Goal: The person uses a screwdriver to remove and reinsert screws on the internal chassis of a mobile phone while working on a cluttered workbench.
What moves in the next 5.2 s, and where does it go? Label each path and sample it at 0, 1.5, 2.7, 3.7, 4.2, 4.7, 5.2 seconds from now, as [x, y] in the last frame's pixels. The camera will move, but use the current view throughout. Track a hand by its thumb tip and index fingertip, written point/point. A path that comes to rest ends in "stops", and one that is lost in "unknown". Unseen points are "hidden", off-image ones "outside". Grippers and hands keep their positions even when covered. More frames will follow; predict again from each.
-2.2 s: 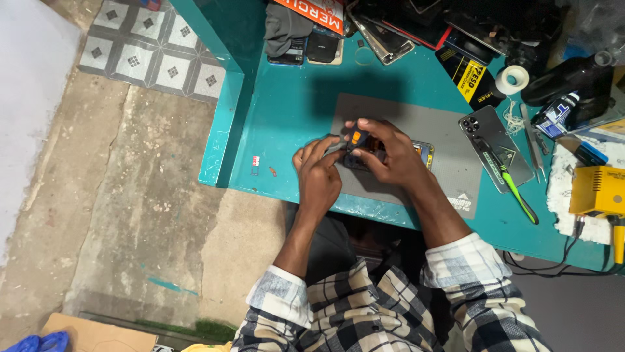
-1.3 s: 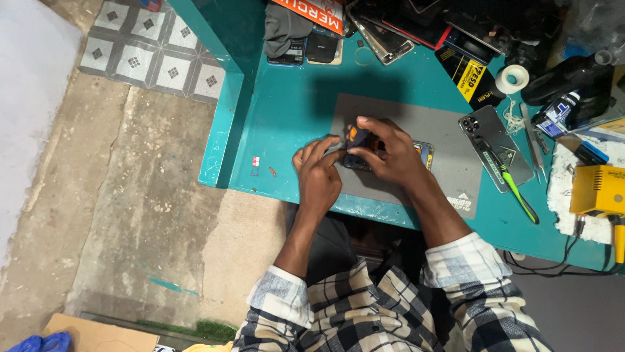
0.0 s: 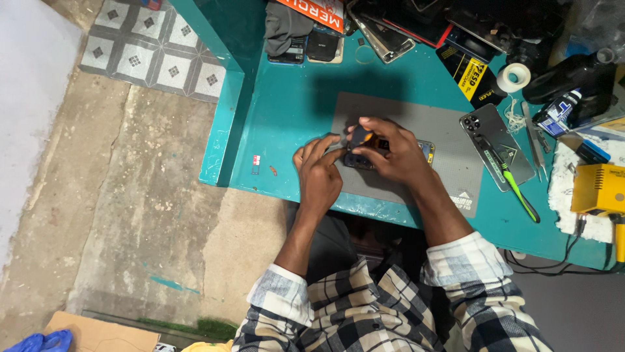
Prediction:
black and orange screwdriver: [358, 138] [353, 136] [430, 88] [432, 88] [422, 94] [423, 95] [404, 102]
left hand: [327, 165]/[343, 152] [326, 166]/[342, 152] [334, 142]/[340, 131] [347, 101]/[349, 101] [333, 111]/[333, 110] [343, 130]/[345, 123] [341, 137]/[345, 126]
right hand: [354, 153]/[362, 120] [347, 154]/[358, 121] [403, 101]/[464, 75] [406, 101]/[465, 70] [400, 105]/[456, 73] [400, 107]/[457, 73] [386, 115]/[436, 79]

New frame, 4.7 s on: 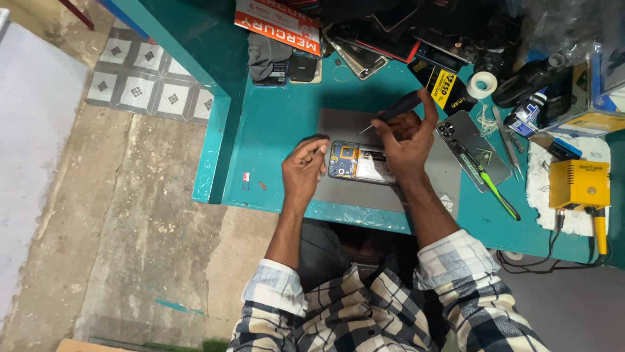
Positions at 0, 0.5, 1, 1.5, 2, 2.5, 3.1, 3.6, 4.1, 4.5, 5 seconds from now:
black and orange screwdriver: [394, 110] [378, 118] [369, 124] [366, 127] [367, 129] [367, 131] [359, 135] [353, 132] [352, 130] [350, 130] [346, 129]
left hand: [325, 148]/[327, 140] [324, 154]/[327, 144] [331, 156]/[326, 142] [331, 155]/[327, 139] [330, 153]/[328, 140] [332, 155]/[329, 141] [332, 155]/[327, 140] [311, 160]/[323, 135] stops
right hand: [376, 122]/[423, 89] [363, 131]/[403, 96] [355, 138]/[392, 103] [352, 142]/[386, 109] [353, 144]/[388, 113] [354, 145]/[390, 114] [346, 149]/[377, 122] [342, 144]/[367, 120] [341, 141]/[365, 119] [339, 141]/[363, 118] [336, 144]/[357, 119]

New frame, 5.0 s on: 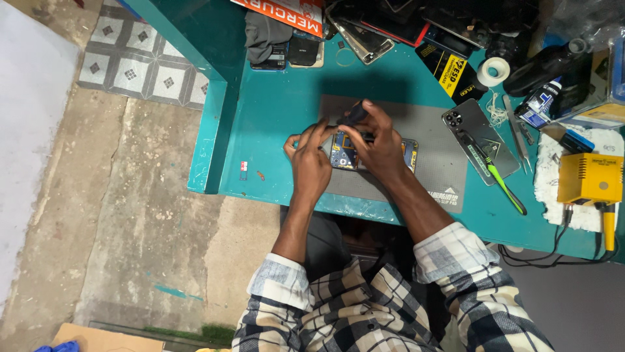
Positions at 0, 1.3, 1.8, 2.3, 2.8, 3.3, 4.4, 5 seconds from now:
black and orange screwdriver: [353, 115] [342, 109] stops
right hand: [343, 130]/[366, 105] [339, 131]/[342, 90] [340, 131]/[339, 92] [333, 127]/[340, 88] [335, 133]/[342, 93] [338, 133]/[341, 95] [339, 130]/[341, 96] [336, 129]/[338, 88]

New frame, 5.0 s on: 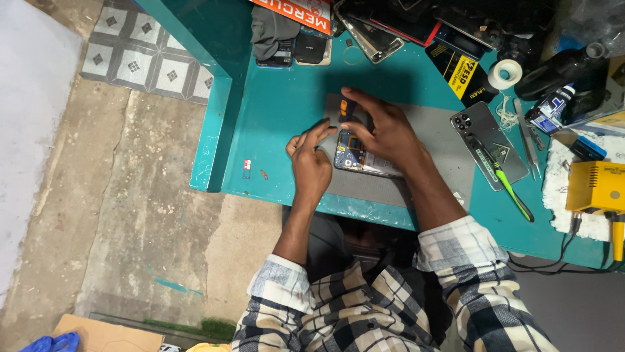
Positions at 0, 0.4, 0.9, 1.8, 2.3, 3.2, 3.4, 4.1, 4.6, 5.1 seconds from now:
black and orange screwdriver: [346, 110] [347, 109] [346, 110] [344, 113] [346, 112] [403, 65] [404, 65] [397, 67] stops
left hand: [316, 151]/[327, 122] [316, 152]/[327, 123] [316, 153]/[327, 122] [318, 152]/[328, 123] [316, 153]/[327, 123] [331, 113]/[334, 102] [340, 110]/[342, 103] [338, 106]/[340, 106] [345, 106]/[342, 107] [343, 105]/[339, 105]
right hand: [341, 130]/[345, 89] [337, 130]/[350, 93] [333, 132]/[349, 95] [336, 130]/[343, 95] [332, 130]/[346, 95] [383, 86]/[427, 38] [381, 88]/[421, 38] [380, 92]/[413, 41] [381, 93]/[409, 44] [381, 95]/[409, 44]

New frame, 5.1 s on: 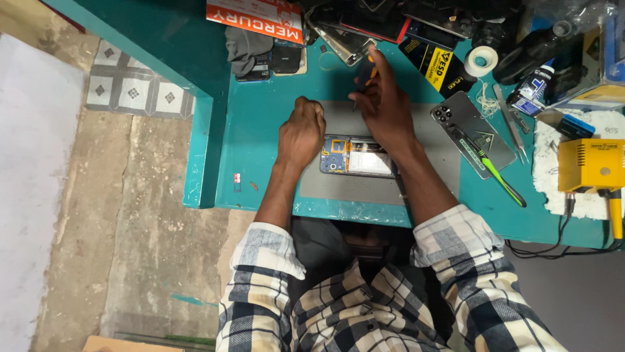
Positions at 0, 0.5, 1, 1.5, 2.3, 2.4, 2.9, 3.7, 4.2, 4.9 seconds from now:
black and orange screwdriver: [364, 74] [363, 74] [362, 76] [361, 77] [360, 78] [360, 79] [360, 80] [357, 87] [350, 98] [351, 99]
left hand: [322, 113]/[317, 113] [322, 112]/[315, 116] [319, 115]/[315, 115] [314, 118]/[316, 114] [313, 123]/[319, 115] [310, 122]/[317, 114] [311, 123]/[316, 114] [313, 119]/[312, 112] [314, 120]/[310, 111] [316, 123]/[304, 101]
right hand: [355, 99]/[373, 48] [351, 100]/[373, 48] [351, 101]/[373, 50] [351, 100]/[372, 51] [350, 102]/[370, 53] [351, 101]/[371, 53] [350, 102]/[371, 53] [345, 107]/[369, 61] [340, 115]/[361, 73] [341, 115]/[363, 76]

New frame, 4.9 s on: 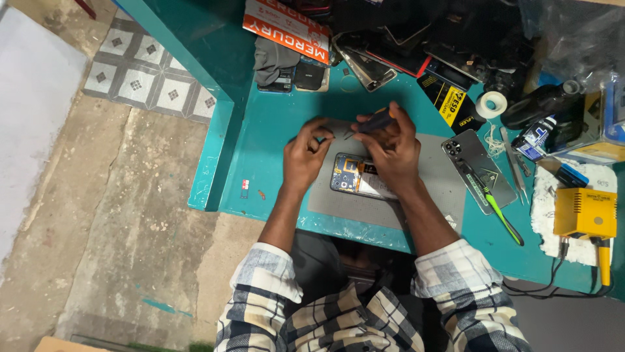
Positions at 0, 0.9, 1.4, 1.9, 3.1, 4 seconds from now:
black and orange screwdriver: [373, 122] [363, 130] [361, 133] [361, 132] [358, 133] [412, 164]
opened phone with exposed chassis: [371, 177] [371, 177] [371, 177] [371, 177] [371, 177] [357, 181]
left hand: [331, 140]/[324, 118] [334, 143]/[323, 112] [335, 145]/[324, 114] [336, 147]/[328, 118] [336, 152]/[333, 133] [353, 181]/[354, 156]
right hand: [359, 136]/[390, 103] [350, 144]/[375, 119] [348, 144]/[372, 121] [348, 143]/[373, 120] [349, 146]/[370, 115] [391, 170]/[436, 154]

